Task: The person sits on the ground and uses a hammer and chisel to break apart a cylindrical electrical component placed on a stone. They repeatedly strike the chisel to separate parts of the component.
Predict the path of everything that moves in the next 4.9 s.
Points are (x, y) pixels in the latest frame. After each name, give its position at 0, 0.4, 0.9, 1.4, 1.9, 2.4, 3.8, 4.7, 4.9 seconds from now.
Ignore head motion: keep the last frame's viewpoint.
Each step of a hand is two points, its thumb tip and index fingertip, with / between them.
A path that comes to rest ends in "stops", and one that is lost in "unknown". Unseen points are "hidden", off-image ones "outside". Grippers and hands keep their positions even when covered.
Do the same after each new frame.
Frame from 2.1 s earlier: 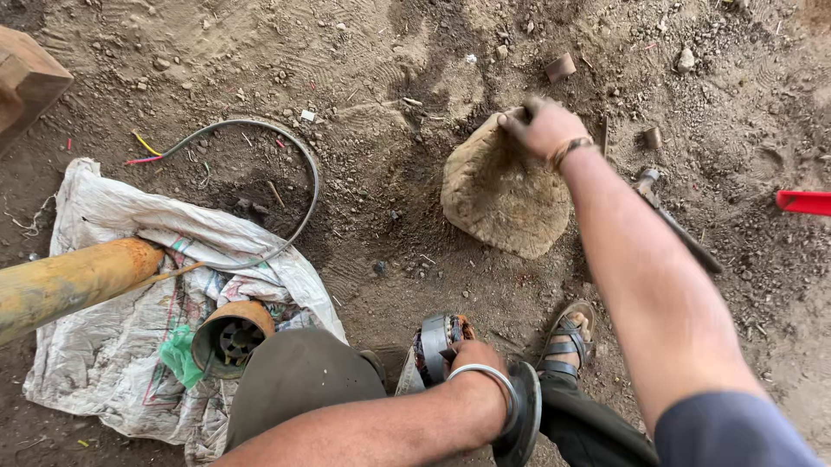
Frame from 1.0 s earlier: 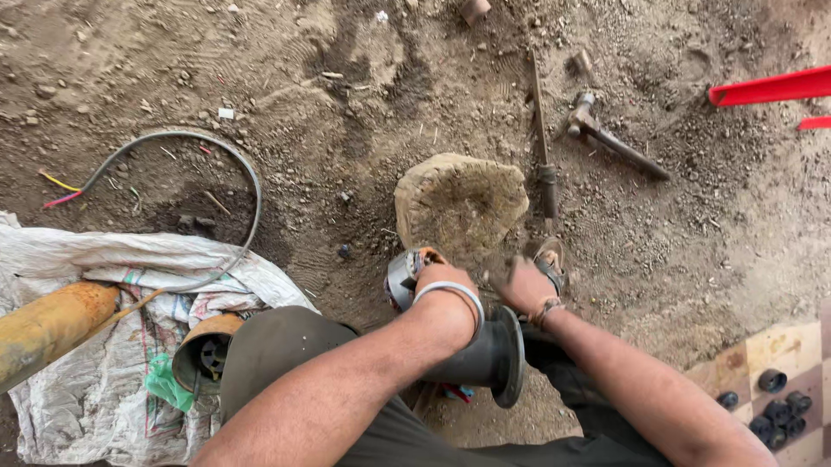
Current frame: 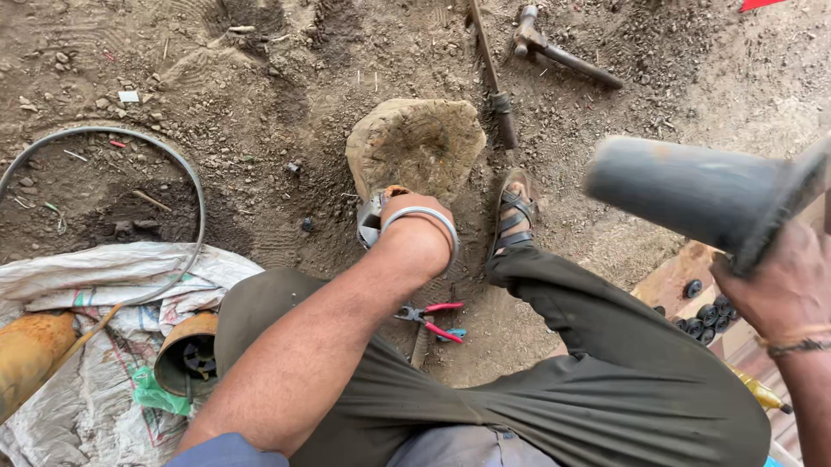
motor stator with copper windings: (382, 217) (353, 203) (345, 178) (341, 182) (343, 184) (362, 189) (411, 211) (439, 144) (421, 118)
dark gray flanged cylinder: (708, 197) hidden hidden hidden (640, 250) (615, 213) hidden hidden hidden
teal-painted steel chisel: hidden hidden hidden (416, 199) (407, 207) (399, 210) (445, 232) (444, 142) (450, 124)
left hand: (431, 243)/(430, 238) (394, 226)/(393, 222) (392, 200)/(392, 196) (387, 202)/(386, 195) (376, 213)/(376, 205) (371, 222)/(366, 219) (424, 234)/(416, 241) (460, 157)/(439, 163) (453, 139)/(438, 136)
right hand: (713, 255)/(766, 241) (619, 293)/(650, 310) (621, 295)/(636, 315) (605, 251)/(614, 268) (635, 237)/(635, 256) (630, 204)/(633, 194) (580, 229)/(578, 225) (561, 131)/(547, 123) (550, 144)/(538, 138)

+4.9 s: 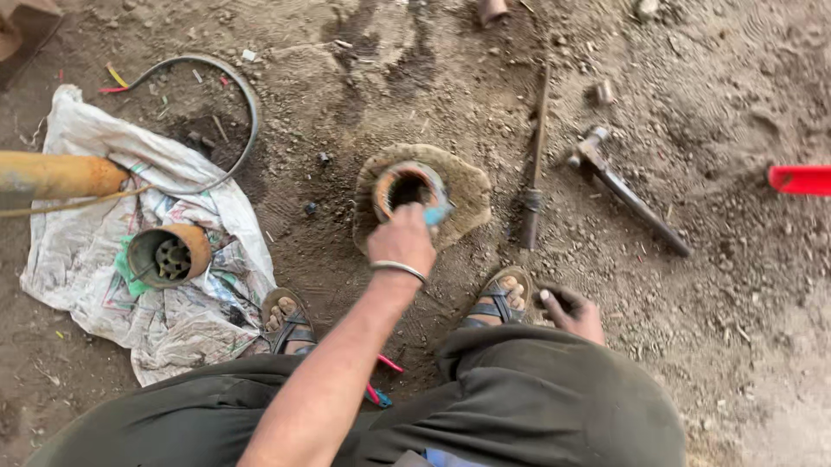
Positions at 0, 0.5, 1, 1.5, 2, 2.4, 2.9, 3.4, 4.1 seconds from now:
motor stator with copper windings: (409, 195) (412, 209) (415, 211) (405, 188) (398, 194) (399, 201) (402, 199) (432, 192) (441, 206)
teal-painted steel chisel: (434, 214) (406, 235) (370, 210) (350, 202) (338, 199) (354, 202) (353, 200) (404, 181) (418, 164)
left hand: (429, 228)/(417, 218) (404, 232)/(399, 224) (382, 210)/(379, 219) (362, 201)/(367, 209) (349, 197)/(354, 190) (367, 198)/(366, 188) (363, 194)/(381, 195) (424, 179)/(433, 177) (431, 166)/(435, 171)
right hand: (543, 293)/(539, 281) (500, 244)/(496, 232) (425, 211)/(442, 186) (437, 201)/(432, 157) (427, 202)/(420, 160) (429, 211)/(416, 172) (424, 215)/(419, 179) (421, 200)/(427, 179) (425, 227)/(438, 210)

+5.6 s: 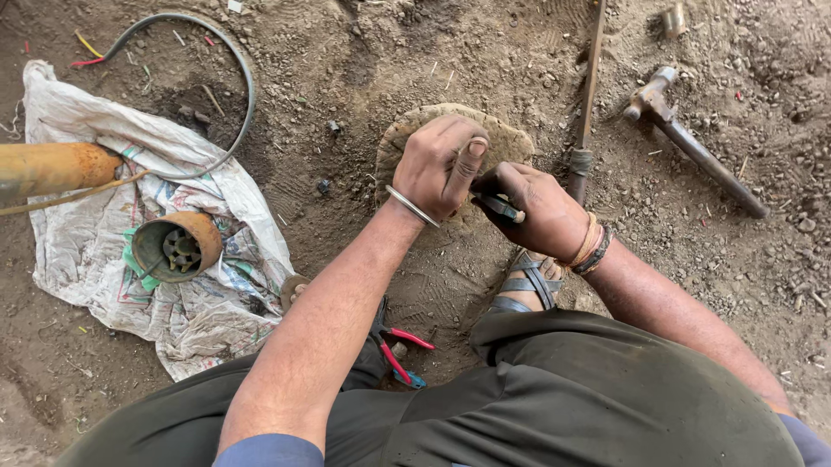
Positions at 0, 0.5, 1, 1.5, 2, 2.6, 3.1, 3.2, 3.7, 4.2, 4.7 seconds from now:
teal-painted steel chisel: (497, 208) (507, 200) (509, 196) (503, 198) (491, 203) (549, 181) (549, 170) (548, 170) (522, 180) (505, 185) (474, 191)
left hand: (477, 142)/(478, 144) (480, 175)/(482, 151) (467, 169)/(474, 153) (461, 168)/(472, 155) stops
right hand: (486, 208)/(488, 191) (497, 207)/(489, 173) (494, 204)/(496, 185) (484, 206)/(489, 185) (477, 213)/(482, 192) (559, 183)/(564, 167) (560, 161)/(556, 146) (560, 161)/(554, 148) (513, 191)/(514, 172) (506, 197)/(516, 171) (506, 217)/(491, 206)

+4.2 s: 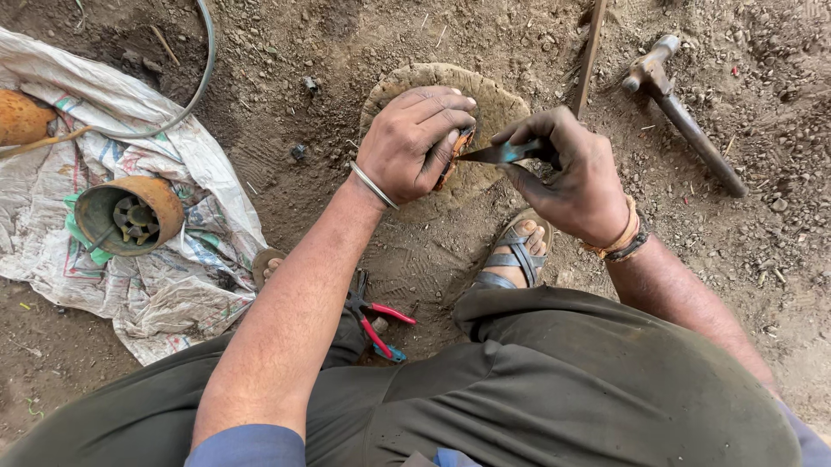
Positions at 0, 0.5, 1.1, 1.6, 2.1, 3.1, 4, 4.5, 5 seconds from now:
motor stator with copper windings: (448, 147) (447, 148) (444, 157) (445, 157) (448, 152) (447, 148) (448, 145) (450, 146) (452, 129)
teal-painted steel chisel: (504, 153) (471, 158) hidden hidden (462, 143) (491, 158) (483, 166) (475, 164) (486, 142)
left hand: (453, 135)/(467, 123) (455, 133)/(468, 123) (462, 135)/(468, 122) (461, 134)/(467, 122) (459, 131)/(469, 113) (449, 132)/(468, 111) (452, 133)/(467, 110) (460, 138)/(464, 113) (450, 112)/(450, 93)
right hand: (505, 166)/(518, 138) (504, 188)/(490, 175) (491, 166)/(458, 141) (480, 178)/(453, 160) (482, 175)/(451, 157) (482, 164)/(492, 143) (477, 173)/(488, 156) (466, 175)/(477, 156) (472, 134)/(477, 113)

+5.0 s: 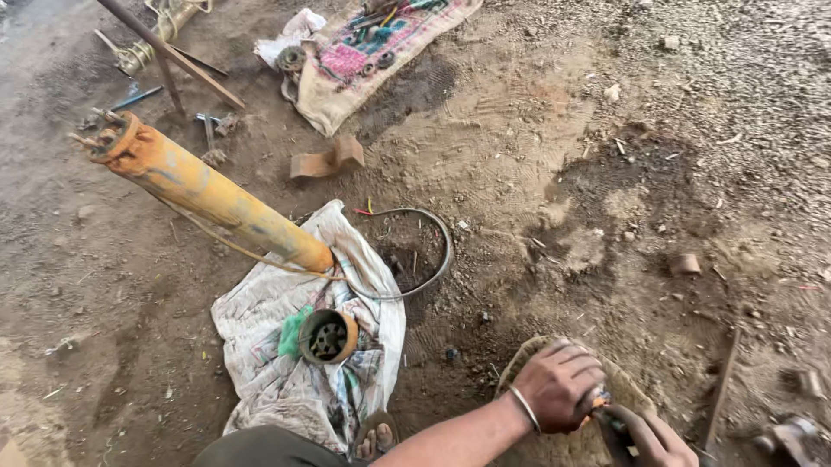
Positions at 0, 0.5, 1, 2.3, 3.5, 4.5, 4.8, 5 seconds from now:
motor stator with copper windings: (591, 401) (591, 409) (588, 409) (578, 434) (574, 438) (579, 435) stops
teal-painted steel chisel: (615, 425) (617, 425) (614, 429) (605, 437) (592, 440) (601, 432) stops
ball-peen hammer: (795, 444) (795, 444) (795, 444) (795, 444) outside outside outside outside
left hand: (593, 389)/(596, 377) (598, 394)/(602, 387) (593, 395)/(600, 392) (594, 431)/(616, 404) (598, 432)/(606, 416) (605, 431)/(614, 404) stops
right hand: (605, 414)/(612, 400) (609, 426)/(616, 411) (605, 429)/(616, 416) (591, 432)/(603, 418) outside outside outside outside

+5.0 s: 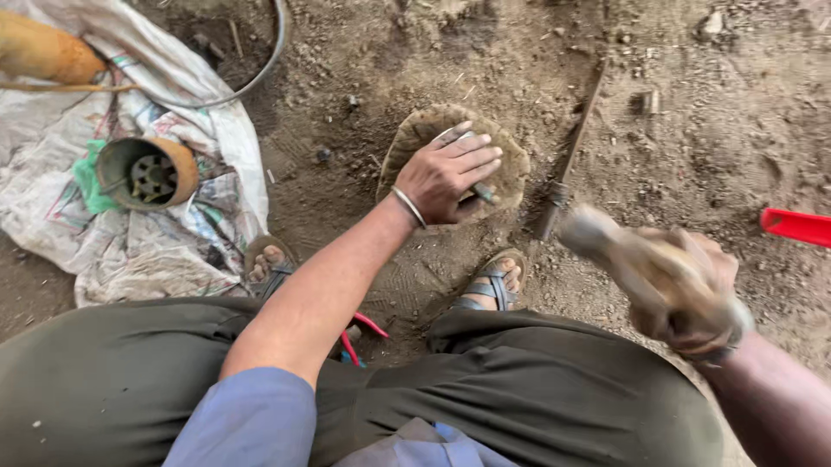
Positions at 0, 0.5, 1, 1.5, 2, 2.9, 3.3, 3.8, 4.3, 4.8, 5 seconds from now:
ball-peen hammer: (662, 279) (588, 248) (550, 233) (550, 229) (578, 214) (661, 215) (637, 215) (723, 285) (549, 211) (580, 191) (590, 221)
left hand: (483, 193)/(496, 161) (490, 194)/(499, 165) (491, 193)/(497, 168) (480, 192)/(493, 165) (488, 190)/(495, 160) (494, 190)/(496, 165) (489, 187)/(495, 159) (492, 189)/(498, 162) (492, 189)/(498, 164) (502, 182)/(499, 154) (493, 190)/(499, 159)
right hand: (616, 253)/(607, 240) (587, 266)/(593, 250) (558, 249)/(568, 237) (565, 256)/(579, 243) (571, 235)/(572, 209) (651, 244)/(639, 221) (602, 238)/(607, 226) (576, 237)/(579, 215) (565, 232)/(572, 215) (592, 222)/(591, 220) (589, 224)/(579, 212)

